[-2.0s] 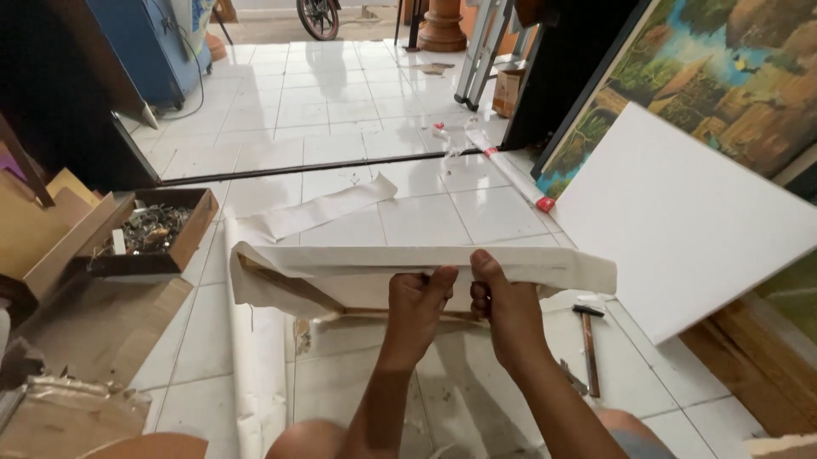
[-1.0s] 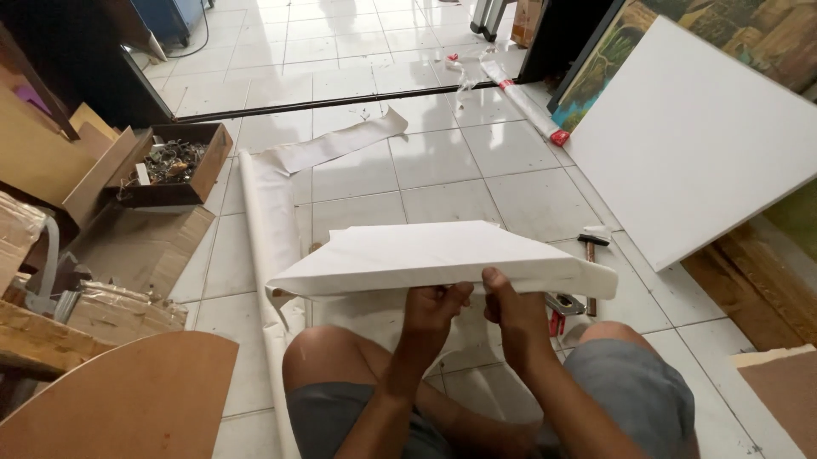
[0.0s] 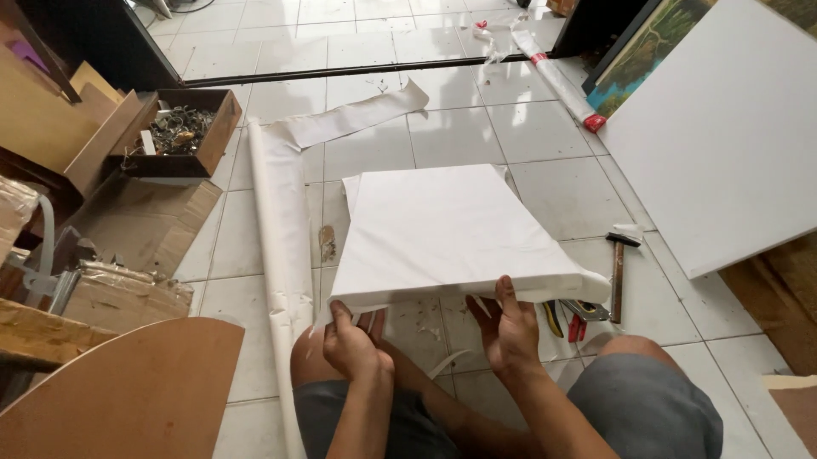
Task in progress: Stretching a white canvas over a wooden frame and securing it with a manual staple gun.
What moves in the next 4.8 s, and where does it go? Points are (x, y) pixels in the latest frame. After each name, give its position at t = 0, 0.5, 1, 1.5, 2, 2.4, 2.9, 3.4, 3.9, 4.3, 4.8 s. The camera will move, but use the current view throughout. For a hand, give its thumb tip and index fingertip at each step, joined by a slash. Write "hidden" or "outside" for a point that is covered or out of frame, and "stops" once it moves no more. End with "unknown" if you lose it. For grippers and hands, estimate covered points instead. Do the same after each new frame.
white canvas on wooden frame: (444, 236) (496, 197) (523, 197) (544, 174) (525, 185) (530, 189) (515, 194) (525, 164) (452, 123) (434, 113) (421, 100)
left hand: (329, 307)/(349, 301) (431, 263)/(452, 262) (474, 246)/(429, 244) (551, 255)/(540, 207) (531, 254)/(531, 248) (515, 255)/(518, 244) (491, 271)/(520, 244) (503, 223)/(502, 216) (403, 55)/(401, 57) (375, 31)/(370, 31) (393, 42)/(386, 36)
right hand: (508, 279)/(493, 276) (512, 215)/(492, 235) (538, 234)/(523, 242) (567, 218)/(557, 242) (567, 223)/(548, 229) (550, 240)/(553, 250) (539, 251)/(525, 237) (534, 221)/(552, 232) (424, 51)/(419, 52) (391, 8)/(395, 29) (405, 33)/(402, 38)

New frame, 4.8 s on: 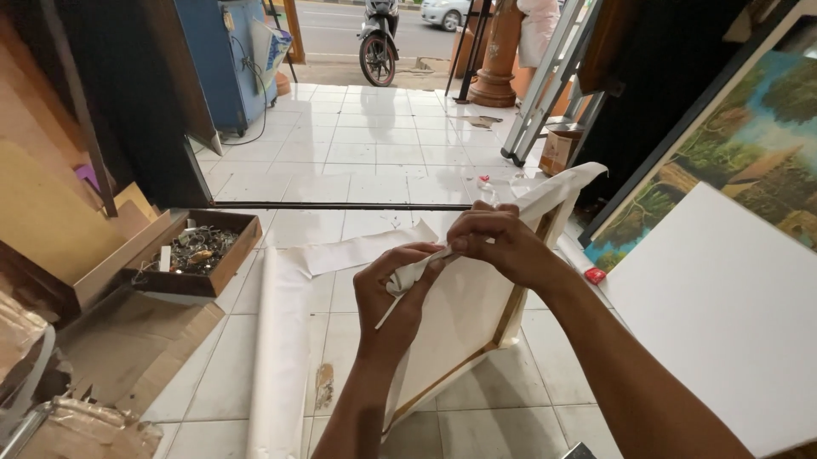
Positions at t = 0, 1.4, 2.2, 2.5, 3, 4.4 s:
white canvas on wooden frame: (466, 306) (474, 314) (486, 320) (492, 317) (489, 310) (473, 316)
metal staple gun: (578, 453) (578, 453) outside outside (532, 371) (548, 457)
left hand: (447, 262)/(442, 256) (464, 243)/(430, 260) (439, 265)/(414, 266) (436, 265)/(416, 262) (439, 261)/(415, 260) (425, 253)/(400, 256)
right hand: (451, 244)/(446, 245) (451, 255)/(451, 264) outside/(578, 448) outside (527, 373)/(520, 375) outside

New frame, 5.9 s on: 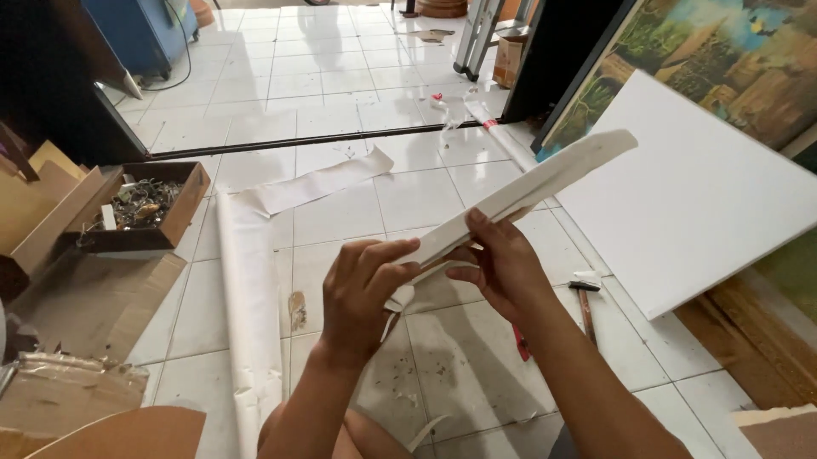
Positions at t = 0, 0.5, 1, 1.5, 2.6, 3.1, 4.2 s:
white canvas on wooden frame: (492, 223) (462, 282) (459, 261) (462, 202) (408, 213) (419, 212) (416, 202)
left hand: (419, 267)/(418, 269) (418, 386)/(422, 389) (432, 339)/(420, 314) (438, 260)/(429, 219) (372, 181)/(378, 164) (356, 185)/(367, 179) (392, 197)/(378, 173)
right hand: (481, 217)/(465, 218) (510, 296)/(489, 287) (506, 256)/(491, 246) (450, 216)/(449, 250) (392, 179)/(367, 146) (366, 186)/(377, 155) (399, 169)/(388, 169)

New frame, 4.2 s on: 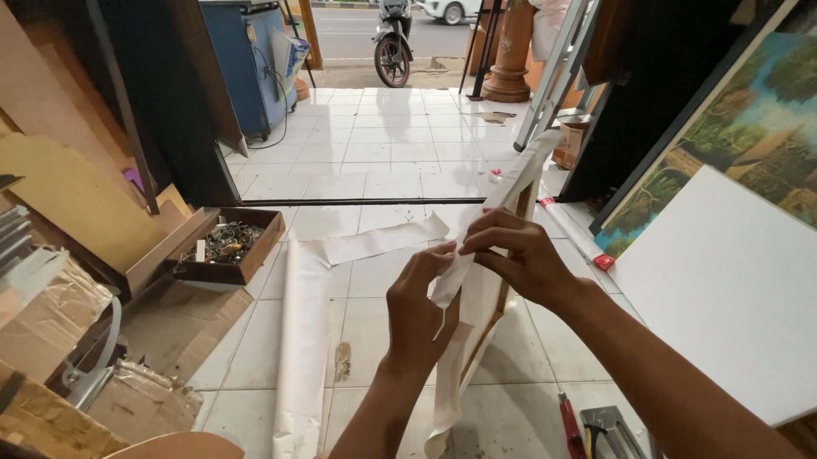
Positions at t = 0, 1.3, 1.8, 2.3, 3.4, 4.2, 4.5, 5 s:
white canvas on wooden frame: (485, 287) (497, 309) (519, 300) (527, 284) (532, 275) (538, 296) (528, 343) (498, 357)
metal staple gun: (610, 433) (610, 433) (610, 433) (653, 407) (571, 301) (652, 344) (614, 419) outside
left hand: (464, 280)/(456, 259) (454, 293)/(481, 274) (470, 286)/(478, 288) (463, 281)/(476, 277) (473, 284)/(480, 286) (471, 289)/(472, 256) (421, 376)/(428, 352) (396, 390)/(395, 372)
right hand: (471, 254)/(461, 254) (482, 302)/(483, 288) (577, 428)/(598, 421) (617, 405)/(620, 415) (489, 308)/(490, 320) (562, 348)/(550, 324) (579, 417)/(600, 440) (553, 450)/(548, 440)

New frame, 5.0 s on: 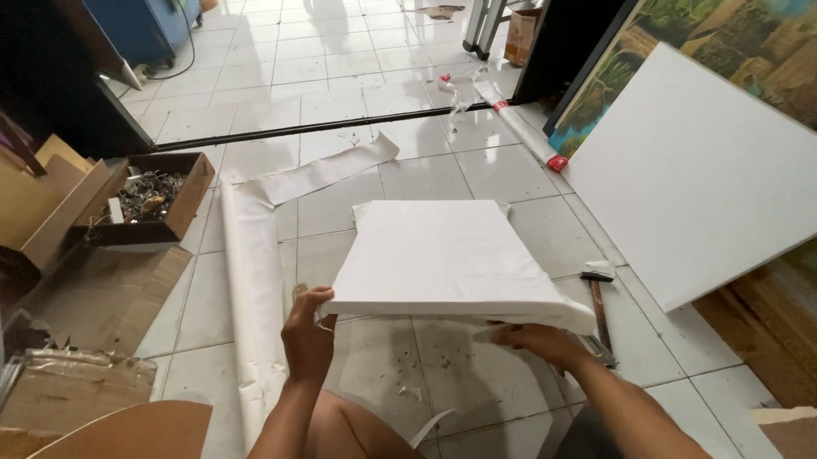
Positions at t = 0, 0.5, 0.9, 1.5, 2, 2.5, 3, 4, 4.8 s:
white canvas on wooden frame: (440, 261) (407, 220) (426, 200) (416, 174) (424, 146) (445, 173) (402, 175) (385, 159) (365, 158)
left hand: (337, 311)/(331, 294) (410, 258)/(419, 207) (428, 154)/(448, 128) (522, 111)/(496, 63) (502, 108)/(503, 86) (501, 88)/(510, 53) (474, 96)/(466, 67) (471, 90)/(461, 82) (456, 70)/(455, 102)
right hand: (498, 336)/(495, 327) (466, 224)/(438, 242) (535, 200)/(548, 190) (568, 105)/(566, 105) (605, 138)/(645, 102) (591, 80)/(580, 62) (534, 81)/(525, 76) (510, 24)/(490, 89) (461, 75)/(466, 40)

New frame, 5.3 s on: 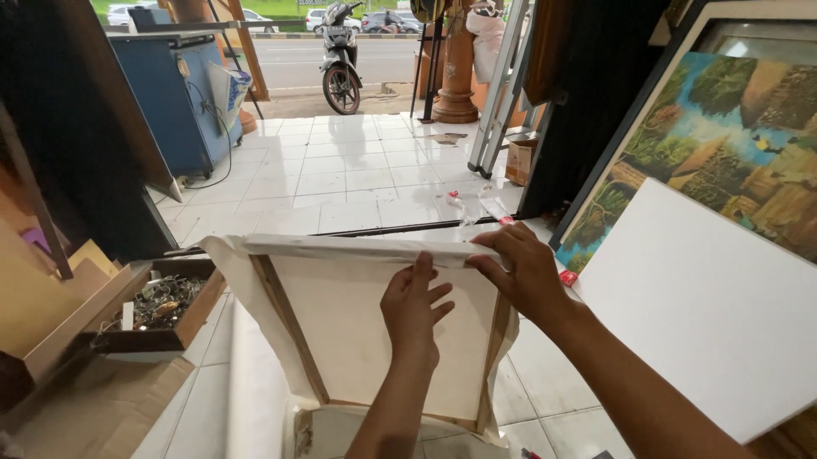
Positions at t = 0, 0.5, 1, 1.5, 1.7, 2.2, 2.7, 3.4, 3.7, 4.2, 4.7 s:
white canvas on wooden frame: (383, 331) (382, 332) (376, 327) (375, 327) (375, 324) (370, 329) (366, 340) (362, 337) (361, 336) (375, 336) (377, 351)
metal staple gun: (603, 455) (603, 455) (603, 455) outside outside (569, 409) (435, 298) (423, 300) (427, 306) (502, 374) (559, 427)
left hand: (427, 254)/(432, 270) (426, 254)/(428, 274) (420, 251)/(421, 267) (407, 253)/(412, 270) (407, 250)/(414, 267) (413, 249)/(420, 266) (417, 250)/(422, 268) (418, 255)/(418, 278) (417, 259)/(419, 279) (398, 232)/(410, 251) (401, 348)/(409, 356)
right hand: (471, 254)/(472, 239) (475, 252)/(473, 239) (553, 300)/(557, 283) outside outside (572, 403)/(561, 410) (431, 312)/(457, 294) (423, 312)/(447, 305) (420, 313)/(447, 305) (487, 374)/(506, 383) (552, 441)/(571, 444)

